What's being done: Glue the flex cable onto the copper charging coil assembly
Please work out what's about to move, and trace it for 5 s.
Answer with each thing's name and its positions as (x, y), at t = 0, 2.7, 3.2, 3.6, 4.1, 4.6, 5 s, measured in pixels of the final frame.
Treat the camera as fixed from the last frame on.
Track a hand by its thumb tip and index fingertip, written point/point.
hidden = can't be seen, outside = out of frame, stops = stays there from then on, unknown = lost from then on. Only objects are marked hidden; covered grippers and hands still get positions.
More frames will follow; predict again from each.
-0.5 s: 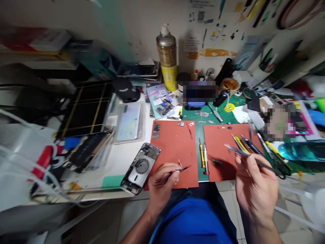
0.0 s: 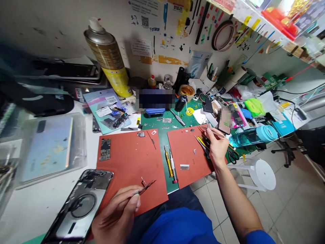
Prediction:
copper charging coil assembly with flex cable: (146, 187) hidden hidden hidden (148, 189) (146, 194) (147, 208)
dark metal tweezers: (207, 135) (215, 145) stops
right hand: (209, 129)/(208, 129) (233, 139)/(233, 131) unknown

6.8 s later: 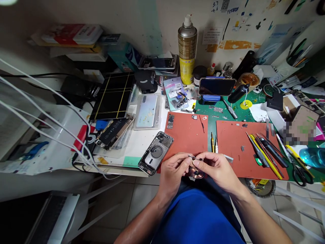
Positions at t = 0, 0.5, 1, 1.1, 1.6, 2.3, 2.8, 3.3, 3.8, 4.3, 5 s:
copper charging coil assembly with flex cable: (196, 171) (196, 168) (198, 167) (198, 167) (197, 165) (195, 162) (193, 159) (190, 156) stops
left hand: (191, 158)/(191, 157) (191, 157)/(192, 157) (186, 151)/(190, 154) (186, 152)/(190, 153) (186, 154)/(189, 156) (185, 153)/(188, 155) stops
right hand: (195, 162)/(193, 168) (194, 162)/(192, 166) (194, 157)/(193, 160) (193, 157)/(192, 160) (189, 155)/(192, 158) (189, 154)/(192, 154) (188, 152)/(188, 152) (188, 152)/(185, 154) (200, 138)/(196, 138) (199, 134)/(196, 135) (203, 152)/(205, 154)

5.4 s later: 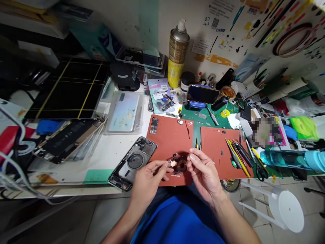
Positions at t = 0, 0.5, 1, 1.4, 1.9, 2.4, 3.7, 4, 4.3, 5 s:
copper charging coil assembly with flex cable: (180, 163) (181, 164) (180, 165) (180, 165) (179, 165) (178, 165) (178, 173) (177, 168) (179, 167) (179, 166)
left hand: (169, 163)/(170, 164) (170, 163)/(170, 165) (169, 163)/(170, 165) (169, 163)/(170, 164) (170, 161)/(171, 164) (171, 163)/(171, 166) (168, 173)/(173, 174) (168, 165)/(168, 169) (168, 162)/(168, 166) (170, 161)/(170, 163)
right hand: (191, 157)/(190, 152) (190, 149)/(187, 148) (190, 142)/(184, 143) (193, 142)/(183, 142) (189, 146)/(180, 146) (180, 167)/(173, 149) (183, 170)/(176, 167) (179, 158)/(177, 154) (191, 142)/(185, 143) (192, 145)/(186, 146)

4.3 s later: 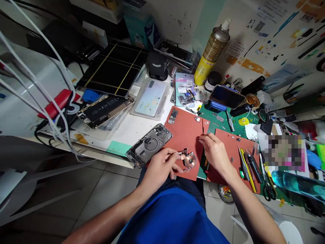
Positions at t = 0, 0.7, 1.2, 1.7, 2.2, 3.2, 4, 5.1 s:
copper charging coil assembly with flex cable: (189, 160) (190, 159) (190, 159) (189, 159) (185, 160) (183, 161) stops
right hand: (204, 140)/(198, 140) (205, 143)/(199, 142) (201, 142)/(194, 143) (204, 143)/(198, 145) (186, 154)/(182, 153) (187, 155)/(180, 154) stops

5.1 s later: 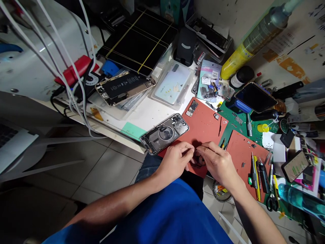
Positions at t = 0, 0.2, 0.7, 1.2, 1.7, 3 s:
right hand: (203, 151)/(195, 150) (201, 149)/(194, 152) (198, 152)/(196, 157) (196, 152)/(199, 159) (195, 153)/(198, 159) (201, 168)/(208, 157)

